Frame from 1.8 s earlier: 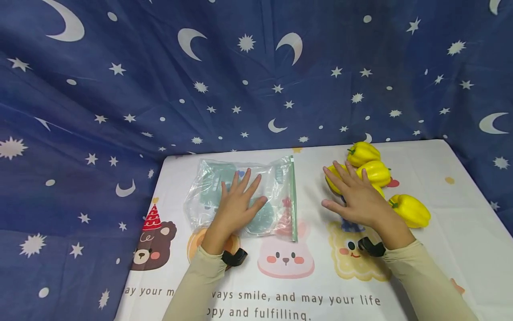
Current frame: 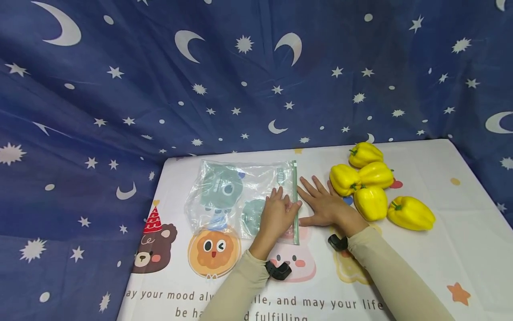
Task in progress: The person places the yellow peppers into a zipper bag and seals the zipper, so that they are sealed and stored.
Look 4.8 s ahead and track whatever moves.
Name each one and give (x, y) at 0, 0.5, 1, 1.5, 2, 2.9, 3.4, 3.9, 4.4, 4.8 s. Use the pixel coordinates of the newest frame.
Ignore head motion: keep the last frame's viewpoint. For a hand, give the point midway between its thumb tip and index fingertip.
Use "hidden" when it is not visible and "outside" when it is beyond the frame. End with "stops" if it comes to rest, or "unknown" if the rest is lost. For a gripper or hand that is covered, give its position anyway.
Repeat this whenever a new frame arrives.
left hand: (293, 200) (296, 202) (293, 201) (294, 205) (288, 203) (285, 202) (273, 199) (272, 197) (272, 190) (275, 191)

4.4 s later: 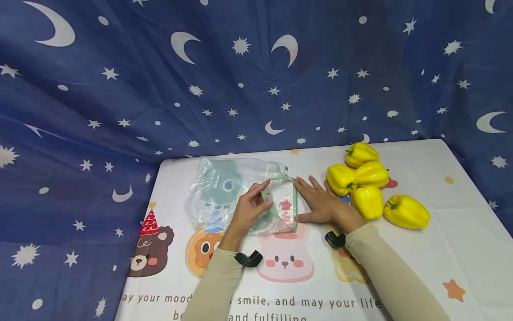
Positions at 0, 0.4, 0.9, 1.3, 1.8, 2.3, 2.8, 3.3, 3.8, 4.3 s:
right hand: (294, 199) (297, 190) (293, 196) (295, 195) (301, 186) (335, 173) (339, 175) (338, 177) (339, 176) (335, 177)

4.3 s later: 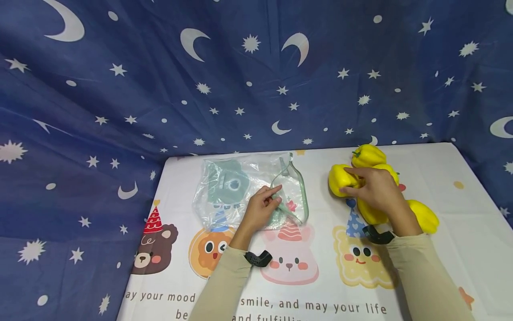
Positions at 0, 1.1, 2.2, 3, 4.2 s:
yellow bell pepper: (343, 181) (307, 186) (292, 183) (287, 182) (282, 178)
right hand: (342, 179) (309, 184) (299, 177) (298, 178) (295, 183)

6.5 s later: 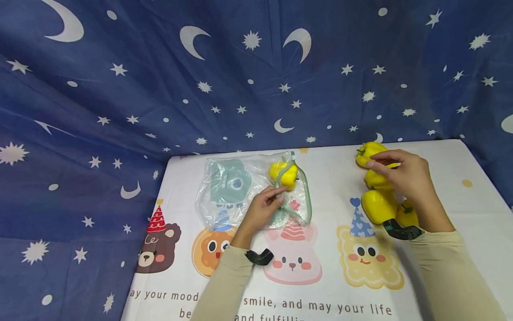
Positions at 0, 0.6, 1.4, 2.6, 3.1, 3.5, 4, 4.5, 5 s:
yellow bell pepper: (380, 177) (384, 176) (386, 176) (388, 172) (373, 174) (355, 175) (337, 177) (326, 180) (317, 182)
right hand: (370, 160) (394, 166) (391, 171) (394, 168) (378, 172) (359, 173) (340, 175) (328, 177) (319, 179)

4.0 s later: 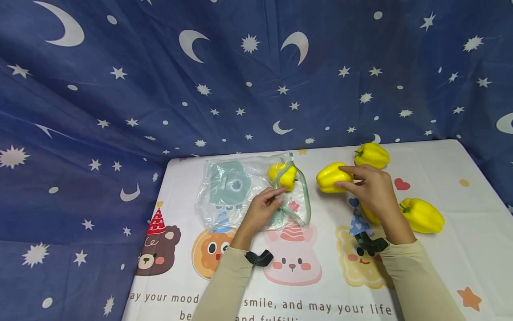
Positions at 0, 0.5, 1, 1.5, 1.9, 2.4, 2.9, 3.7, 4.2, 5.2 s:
yellow bell pepper: (335, 177) (324, 181) (316, 183) (315, 182) (316, 180) (314, 180) (302, 181) (295, 183) (294, 183) (286, 183)
right hand: (338, 176) (327, 177) (318, 180) (317, 179) (318, 177) (314, 177) (306, 179) (311, 185) (311, 187) (301, 185)

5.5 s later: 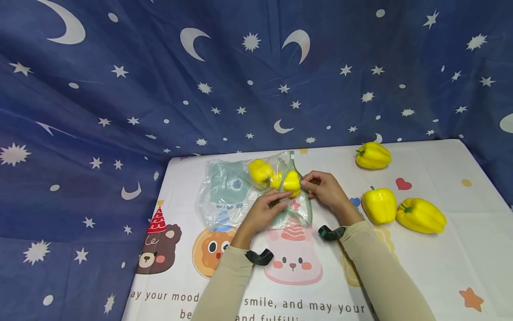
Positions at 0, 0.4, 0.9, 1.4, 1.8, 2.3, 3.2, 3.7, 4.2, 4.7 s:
yellow bell pepper: (379, 205) (379, 205) (379, 205) (379, 205) (379, 205) (379, 205) (378, 206) (377, 206) (372, 203) (367, 198)
right hand: (300, 183) (301, 185) (297, 183) (295, 183) (297, 184) (314, 183) (373, 193) (372, 199) (365, 194) (361, 189)

